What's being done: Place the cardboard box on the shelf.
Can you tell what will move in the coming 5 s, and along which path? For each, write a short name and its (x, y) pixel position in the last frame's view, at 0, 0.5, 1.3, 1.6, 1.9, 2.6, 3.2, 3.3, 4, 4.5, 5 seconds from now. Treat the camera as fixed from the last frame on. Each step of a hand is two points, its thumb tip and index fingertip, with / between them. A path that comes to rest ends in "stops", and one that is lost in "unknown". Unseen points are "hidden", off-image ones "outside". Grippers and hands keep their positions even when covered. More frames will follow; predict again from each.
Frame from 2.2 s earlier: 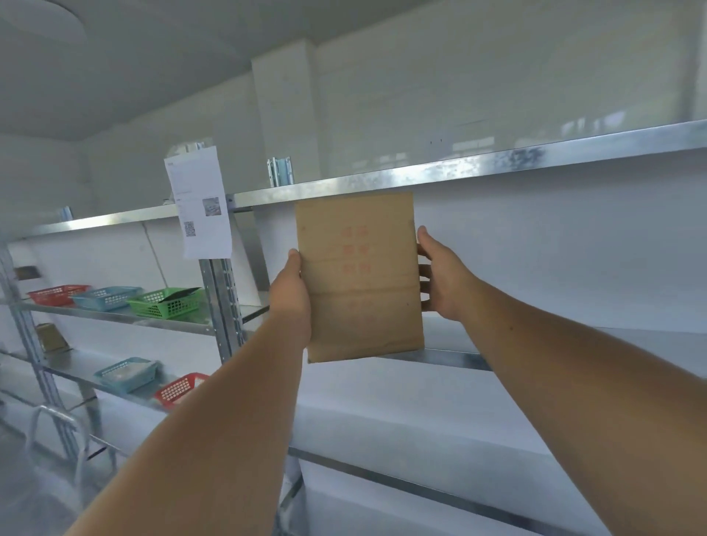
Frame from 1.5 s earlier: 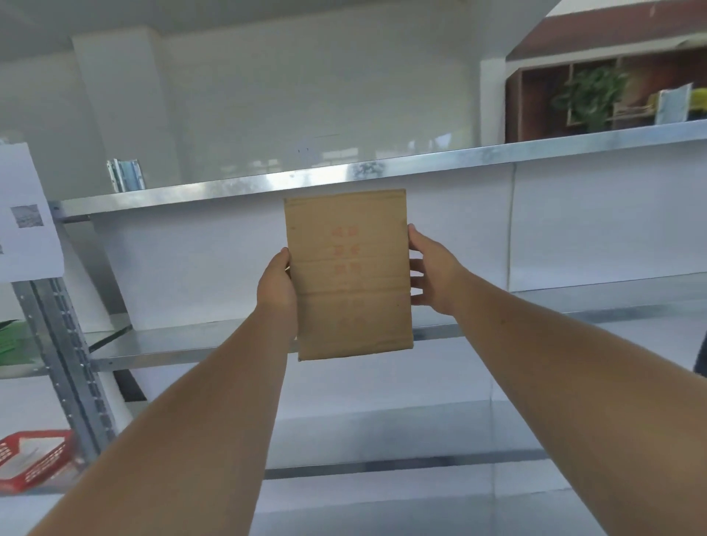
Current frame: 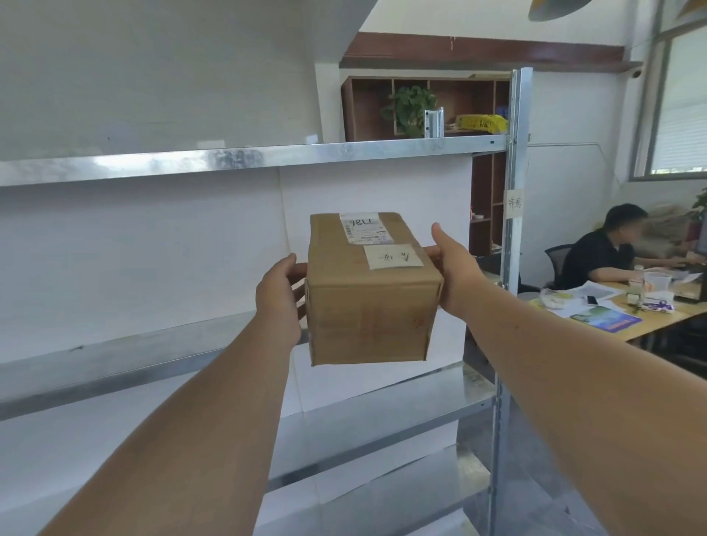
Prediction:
cardboard box with red print and 7786 label: (370, 287) (395, 276) (438, 269) (426, 237) (412, 204) (434, 185) (438, 204) (445, 207) (434, 223) (444, 250) (444, 275)
left hand: (295, 261)/(312, 274) (327, 251)/(345, 262) (390, 228)/(364, 232) (373, 228)/(348, 241) (361, 234)/(348, 256) (364, 243)/(386, 249) (339, 223)/(373, 250) (359, 234)/(371, 249) (386, 226)/(364, 223) (371, 228)/(411, 235) (383, 257)/(409, 260)
right hand: (429, 229)/(414, 262) (432, 252)/(428, 255) (483, 288)/(463, 256) (486, 227)/(487, 213) (486, 234)/(471, 233) (459, 213)/(455, 212) (478, 211)/(461, 219) (481, 210)/(467, 221) (501, 206)/(468, 219) (488, 222)/(466, 235) (500, 244)/(470, 258)

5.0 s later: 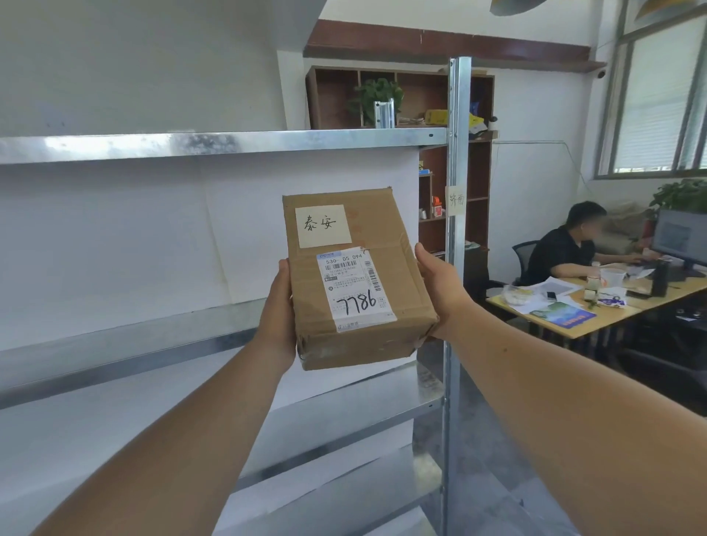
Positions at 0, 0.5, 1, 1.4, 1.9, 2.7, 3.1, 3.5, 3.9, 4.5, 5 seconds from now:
cardboard box with red print and 7786 label: (358, 277) (397, 311) (437, 346) (451, 371) (454, 389) (405, 417) (385, 418) (376, 406) (361, 398) (360, 381) (362, 379)
left hand: (284, 259)/(321, 261) (342, 293)/(372, 297) (398, 331)/(423, 335) (417, 361)/(431, 362) (415, 380)/(437, 376) (358, 394)/(378, 407) (365, 406)/(361, 398) (349, 397)/(333, 389) (330, 384)/(312, 383) (328, 387)/(315, 378) (321, 388)/(306, 395)
right hand: (418, 244)/(390, 259) (449, 281)/(424, 294) (480, 311)/(459, 328) (490, 338)/(473, 356) (486, 357)/(476, 378) (426, 390)/(427, 398) (408, 404)/(410, 411) (388, 399)/(398, 408) (369, 394)/(378, 406) (363, 391)/(367, 400) (371, 404)/(372, 417)

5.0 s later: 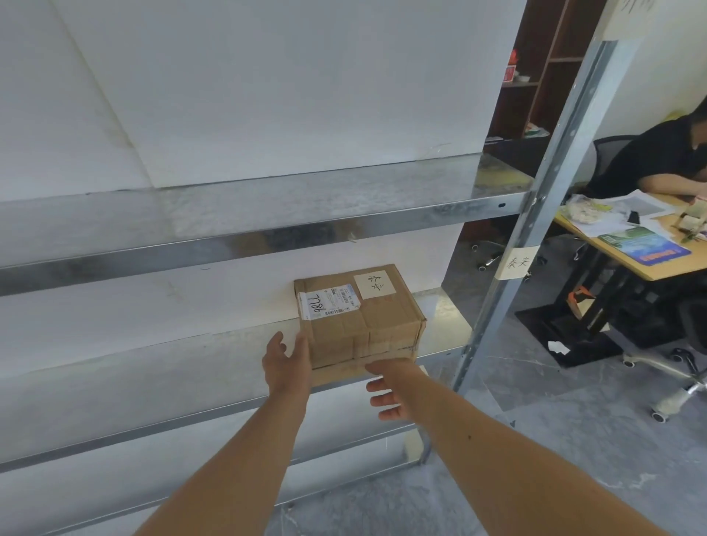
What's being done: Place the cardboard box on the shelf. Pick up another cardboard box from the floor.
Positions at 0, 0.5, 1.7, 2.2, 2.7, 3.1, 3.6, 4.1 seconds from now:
left hand: (297, 331)/(278, 331) (154, 435)/(161, 422) unknown
right hand: (366, 362)/(365, 376) (288, 452)/(294, 454) unknown

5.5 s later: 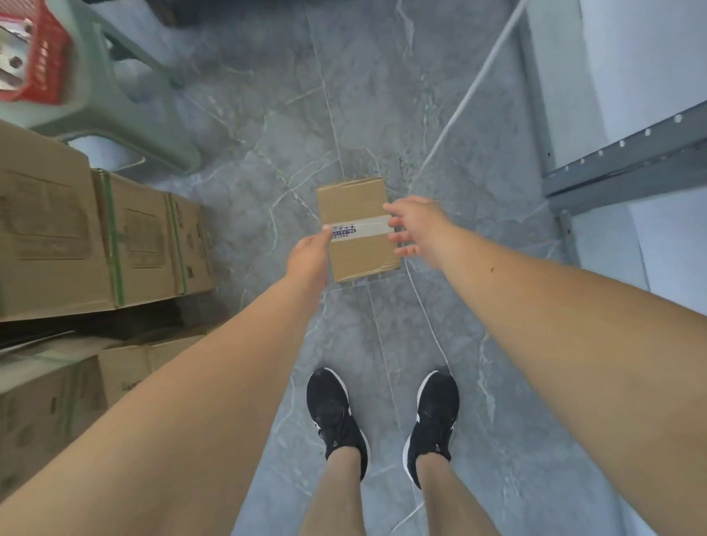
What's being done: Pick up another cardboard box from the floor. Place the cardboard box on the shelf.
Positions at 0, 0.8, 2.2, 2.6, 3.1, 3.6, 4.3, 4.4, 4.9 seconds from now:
cardboard box with white printed tape: (358, 230) (359, 230) (305, 110) hidden hidden hidden hidden hidden hidden
left hand: (327, 226)/(325, 238) (328, 230)/(322, 237) (215, 64)/(241, 110) unknown
right hand: (383, 207)/(388, 210) (371, 221)/(384, 213) (353, 45)/(372, 81) unknown

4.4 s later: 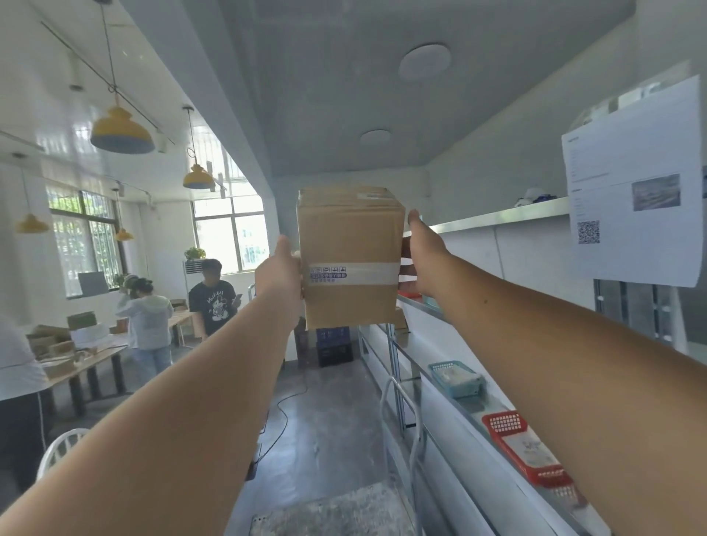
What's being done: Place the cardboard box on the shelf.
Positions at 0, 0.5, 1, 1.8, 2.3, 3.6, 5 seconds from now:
cardboard box with white printed tape: (350, 257) (357, 271) (353, 270) (333, 282) (314, 277) (286, 245) (343, 240)
left hand: (285, 239)/(304, 260) (286, 239)/(302, 266) (292, 249)/(313, 266) (298, 277)/(295, 276) (291, 264)/(218, 235) (235, 280)/(247, 314) (304, 284)/(257, 286)
right hand: (411, 214)/(385, 243) (401, 211)/(386, 232) (384, 252)/(381, 254) (366, 290)/(364, 256) (349, 287)/(380, 248) (352, 275)/(387, 254) (388, 233)/(390, 235)

